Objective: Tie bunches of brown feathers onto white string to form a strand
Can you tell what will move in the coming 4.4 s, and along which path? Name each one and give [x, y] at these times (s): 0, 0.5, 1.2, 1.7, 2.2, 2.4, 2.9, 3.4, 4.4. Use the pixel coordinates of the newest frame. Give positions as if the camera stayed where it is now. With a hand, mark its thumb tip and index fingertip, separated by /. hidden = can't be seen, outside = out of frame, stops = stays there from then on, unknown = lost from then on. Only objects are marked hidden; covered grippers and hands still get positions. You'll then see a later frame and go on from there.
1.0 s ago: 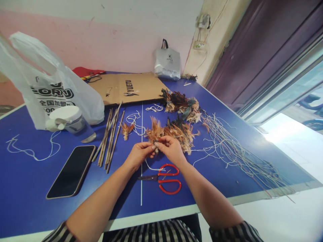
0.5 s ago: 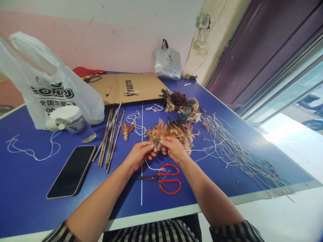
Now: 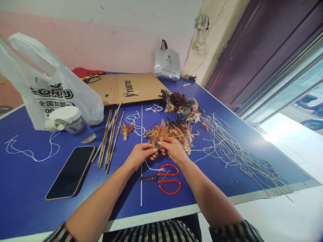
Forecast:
left hand: [158, 150]/[159, 150] [156, 147]/[156, 148] [157, 147]/[158, 148] [159, 150]/[159, 151] [157, 155]/[156, 159] [152, 147]/[153, 148] [156, 148]/[158, 148] [157, 149]/[158, 152] [152, 145]/[153, 144]
right hand: [159, 142]/[161, 144] [160, 141]/[161, 142] [159, 139]/[161, 141] [156, 142]/[157, 141] [162, 140]/[165, 140] [170, 135]/[173, 135] [157, 143]/[158, 144] [155, 145]/[155, 146] [155, 148]/[150, 148]

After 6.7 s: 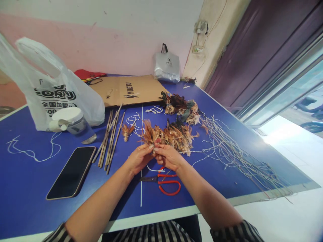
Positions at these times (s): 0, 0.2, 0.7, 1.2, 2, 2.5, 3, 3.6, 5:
left hand: [154, 147]/[158, 146] [155, 148]/[158, 150] [154, 147]/[158, 148] [155, 147]/[157, 148] [150, 144]/[152, 143] [158, 154]/[159, 156] [155, 149]/[158, 148] [155, 149]/[158, 148] [148, 143]/[151, 142]
right hand: [154, 149]/[154, 150] [154, 151]/[155, 152] [155, 150]/[155, 154] [154, 152]/[159, 152] [157, 151]/[155, 152] [162, 145]/[161, 146] [159, 147]/[160, 135] [154, 152]/[158, 132] [134, 194]/[133, 189]

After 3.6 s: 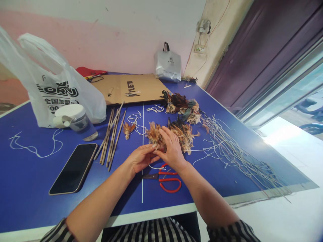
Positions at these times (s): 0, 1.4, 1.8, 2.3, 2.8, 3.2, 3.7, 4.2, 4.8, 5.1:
strand of brown feathers on white string: [173, 132] [168, 138] [166, 139] [166, 139] [168, 133] [168, 136] [170, 132] stops
left hand: [156, 147]/[160, 146] [149, 141]/[152, 140] [147, 140]/[150, 138] [147, 140]/[150, 138] [150, 141]/[153, 139] [152, 143]/[154, 142] [154, 145]/[156, 147] [158, 152]/[161, 154] [158, 154]/[163, 157] [159, 152]/[159, 153]
right hand: [156, 149]/[160, 130] [136, 190]/[135, 186] [125, 190]/[129, 187] [128, 191]/[131, 188] [156, 134]/[156, 134] [152, 137]/[153, 139] [154, 140]/[153, 138] [157, 145]/[158, 148] [157, 147]/[158, 149] [155, 146]/[155, 148]

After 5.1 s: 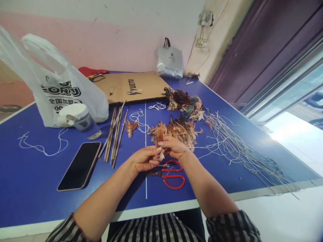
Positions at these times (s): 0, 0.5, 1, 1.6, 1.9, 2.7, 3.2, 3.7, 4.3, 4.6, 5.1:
left hand: [161, 150]/[162, 150] [150, 136]/[149, 140] [152, 136]/[152, 135] [151, 135]/[152, 134] [155, 137]/[155, 137] [153, 136]/[153, 136] [154, 138]/[156, 135] [154, 137]/[157, 137] [153, 136]/[157, 134] [153, 137]/[157, 137] [156, 140]/[158, 141]
right hand: [158, 143]/[158, 145] [153, 145]/[150, 138] [157, 137]/[156, 136] [158, 138]/[157, 137] [157, 139]/[156, 139] [160, 136]/[157, 137] [156, 139]/[158, 145] [154, 139]/[153, 146] [153, 141]/[153, 146] [153, 146]/[158, 145] [156, 147]/[159, 143]

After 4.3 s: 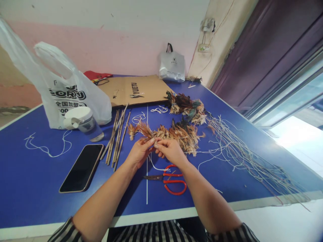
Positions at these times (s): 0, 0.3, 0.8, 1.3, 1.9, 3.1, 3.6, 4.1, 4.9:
left hand: [154, 140]/[159, 138] [155, 141]/[159, 141] [158, 144]/[159, 145] [163, 150]/[164, 152] [163, 152]/[161, 156] [158, 145]/[160, 145] [161, 148]/[163, 151] [156, 143]/[158, 142] [146, 136]/[148, 135]
right hand: [154, 145]/[155, 150] [154, 150]/[159, 149] [157, 150]/[161, 146] [157, 145]/[157, 146] [161, 140]/[162, 139] [160, 141]/[160, 135] [159, 144]/[158, 143] [159, 142]/[159, 136] [161, 146]/[160, 147]

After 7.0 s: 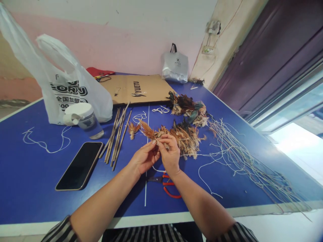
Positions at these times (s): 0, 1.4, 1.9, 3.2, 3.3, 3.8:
left hand: [156, 142]/[158, 140] [157, 141]/[159, 142] [154, 140]/[155, 139] [150, 138]/[151, 137] [150, 139]/[151, 138] [152, 141]/[152, 141]
right hand: [160, 143]/[159, 142] [160, 142]/[158, 143] [159, 143]/[157, 141] [153, 159]/[155, 160] [153, 158]/[154, 158] [157, 156]/[157, 160]

